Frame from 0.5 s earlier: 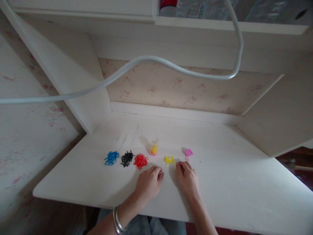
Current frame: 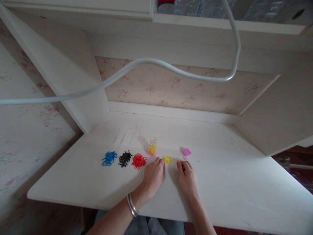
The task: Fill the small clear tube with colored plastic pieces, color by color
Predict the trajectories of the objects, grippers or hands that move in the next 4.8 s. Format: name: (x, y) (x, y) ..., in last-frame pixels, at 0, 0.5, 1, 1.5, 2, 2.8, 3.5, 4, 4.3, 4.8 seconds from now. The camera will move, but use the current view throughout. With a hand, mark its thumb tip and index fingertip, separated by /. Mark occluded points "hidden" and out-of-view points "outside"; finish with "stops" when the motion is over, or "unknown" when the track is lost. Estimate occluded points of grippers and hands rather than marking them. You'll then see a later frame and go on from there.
yellow plastic band: (176, 161) (175, 161) (175, 161) (175, 161) (161, 142) hidden hidden hidden hidden hidden
yellow plastic band: (164, 161) (162, 162) (160, 162) (159, 167) (156, 170) (156, 170) (151, 140) hidden hidden hidden
left hand: (163, 164)/(164, 166) (160, 162)/(161, 164) (159, 160)/(161, 161) (158, 163)/(160, 165) (154, 170)/(157, 174) (154, 172)/(157, 174) (149, 142)/(150, 142) (150, 139)/(152, 139) (143, 153)/(145, 154) (140, 174)/(143, 176)
right hand: (179, 162)/(176, 165) (179, 162)/(176, 165) (178, 162)/(176, 165) (178, 162)/(176, 163) (166, 141)/(163, 143) (165, 149)/(163, 152) (160, 172)/(157, 170) (160, 172)/(158, 172) (160, 172)/(158, 164) (161, 171)/(158, 171)

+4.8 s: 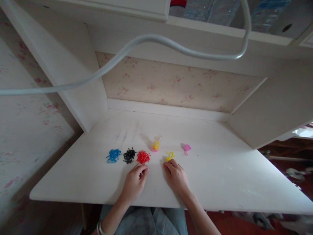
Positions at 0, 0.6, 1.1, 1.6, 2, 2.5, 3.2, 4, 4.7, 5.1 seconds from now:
yellow plastic band: (163, 163) (159, 136) (157, 138) hidden hidden hidden hidden hidden hidden hidden
yellow plastic band: hidden hidden hidden hidden hidden hidden (169, 157) (160, 135) hidden hidden
yellow plastic band: hidden hidden hidden hidden hidden hidden (174, 156) (179, 152) (179, 148) (163, 135)
left hand: (148, 169)/(150, 171) (147, 169)/(150, 172) (147, 170)/(150, 173) (148, 170)/(150, 172) (147, 170)/(150, 173) (152, 171)/(155, 173) (169, 161)/(169, 163) (158, 135)/(159, 135) (154, 169)/(154, 175) (154, 174)/(155, 180)
right hand: (166, 166)/(163, 165) (162, 134)/(161, 135) (159, 135)/(157, 137) (160, 136)/(157, 137) (168, 140)/(166, 141) (177, 156)/(173, 153) (178, 157)/(174, 156) (182, 155)/(178, 155) (183, 149)/(179, 150) (167, 136)/(164, 136)

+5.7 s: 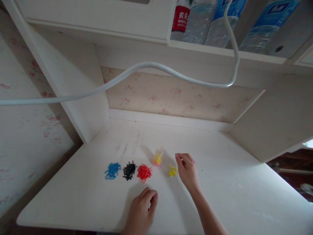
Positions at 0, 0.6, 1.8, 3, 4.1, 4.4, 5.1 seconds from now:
yellow plastic band: hidden (170, 173) (169, 171) (158, 147) (160, 150) hidden hidden
yellow plastic band: hidden hidden hidden (177, 176) (179, 176) (182, 175) (185, 174)
left hand: (155, 195)/(158, 200) (170, 180)/(170, 180) (166, 171)/(166, 173) (156, 147)/(157, 150) (158, 147)/(159, 151) (165, 177)/(165, 181) (171, 177)/(172, 177)
right hand: (177, 157)/(174, 157) (179, 177)/(176, 174) (182, 178)/(178, 175) (183, 179)/(178, 177) (184, 178)/(179, 176) (186, 176)/(182, 175) (190, 175)/(185, 175)

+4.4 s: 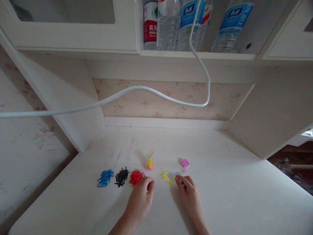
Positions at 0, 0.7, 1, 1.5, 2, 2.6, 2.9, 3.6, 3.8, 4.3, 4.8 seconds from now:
yellow plastic band: (174, 178) (177, 177) (177, 177) (177, 177) (172, 176) (164, 176) (164, 176) (167, 176) (169, 174) (169, 174) (160, 165)
yellow plastic band: hidden hidden (162, 176) (153, 188) (157, 183) (161, 179) (160, 179) (161, 176) (162, 176) (162, 176) (156, 185)
left hand: (154, 181)/(155, 185) (162, 180)/(164, 180) (162, 179)/(163, 181) (149, 185)/(151, 187) (155, 184)/(158, 187) (162, 180)/(164, 178) (162, 179)/(164, 181) (159, 178)/(162, 182) (159, 178)/(162, 182) (159, 179)/(161, 181) (154, 189)/(157, 195)
right hand: (177, 178)/(174, 178) (181, 177)/(178, 178) (182, 177)/(179, 179) (180, 177)/(177, 182) (175, 176)/(172, 179) (167, 175)/(165, 181) (167, 176)/(164, 183) (171, 175)/(168, 180) (172, 174)/(169, 179) (172, 174)/(169, 177) unknown

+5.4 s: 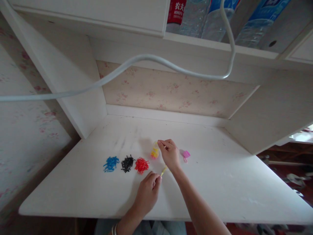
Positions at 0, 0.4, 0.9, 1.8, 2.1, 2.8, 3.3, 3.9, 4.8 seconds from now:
yellow plastic band: (162, 174) (164, 173) (164, 175) (164, 179) (164, 175) (156, 144) (158, 145) hidden hidden
yellow plastic band: hidden hidden (174, 171) (174, 173) (175, 172) (177, 171) (179, 170) (174, 164) (158, 143)
left hand: (160, 177)/(162, 183) (160, 177)/(164, 179) (162, 179)/(165, 179) (162, 181)/(164, 180) (161, 179)/(162, 179) (154, 141)/(155, 141) (154, 141)/(157, 140) (145, 180)/(147, 178) (143, 181)/(147, 180)
right hand: (161, 141)/(157, 142) (170, 143)/(166, 143) (177, 175)/(175, 169) (180, 175)/(176, 174) (180, 174)/(177, 173) (181, 172)/(178, 172) (181, 172)/(179, 172) (177, 166)/(174, 165) (162, 143)/(160, 141)

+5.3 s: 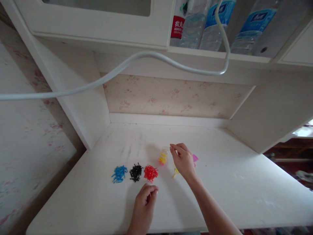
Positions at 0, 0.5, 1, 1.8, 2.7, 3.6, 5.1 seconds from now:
yellow plastic band: hidden (175, 174) (177, 173) (169, 148) hidden hidden hidden
yellow plastic band: hidden (181, 174) (185, 173) (188, 173) (171, 149) hidden hidden
left hand: (156, 189)/(160, 188) (172, 187)/(174, 184) (174, 175)/(175, 177) (166, 145)/(166, 146) (166, 190)/(167, 198) (172, 184)/(174, 183) (165, 155)/(166, 154)
right hand: (173, 147)/(170, 146) (186, 175)/(185, 171) (191, 177)/(186, 177) (192, 177)/(188, 176) (176, 148)/(172, 149) (187, 164)/(184, 165) (191, 172)/(187, 171)

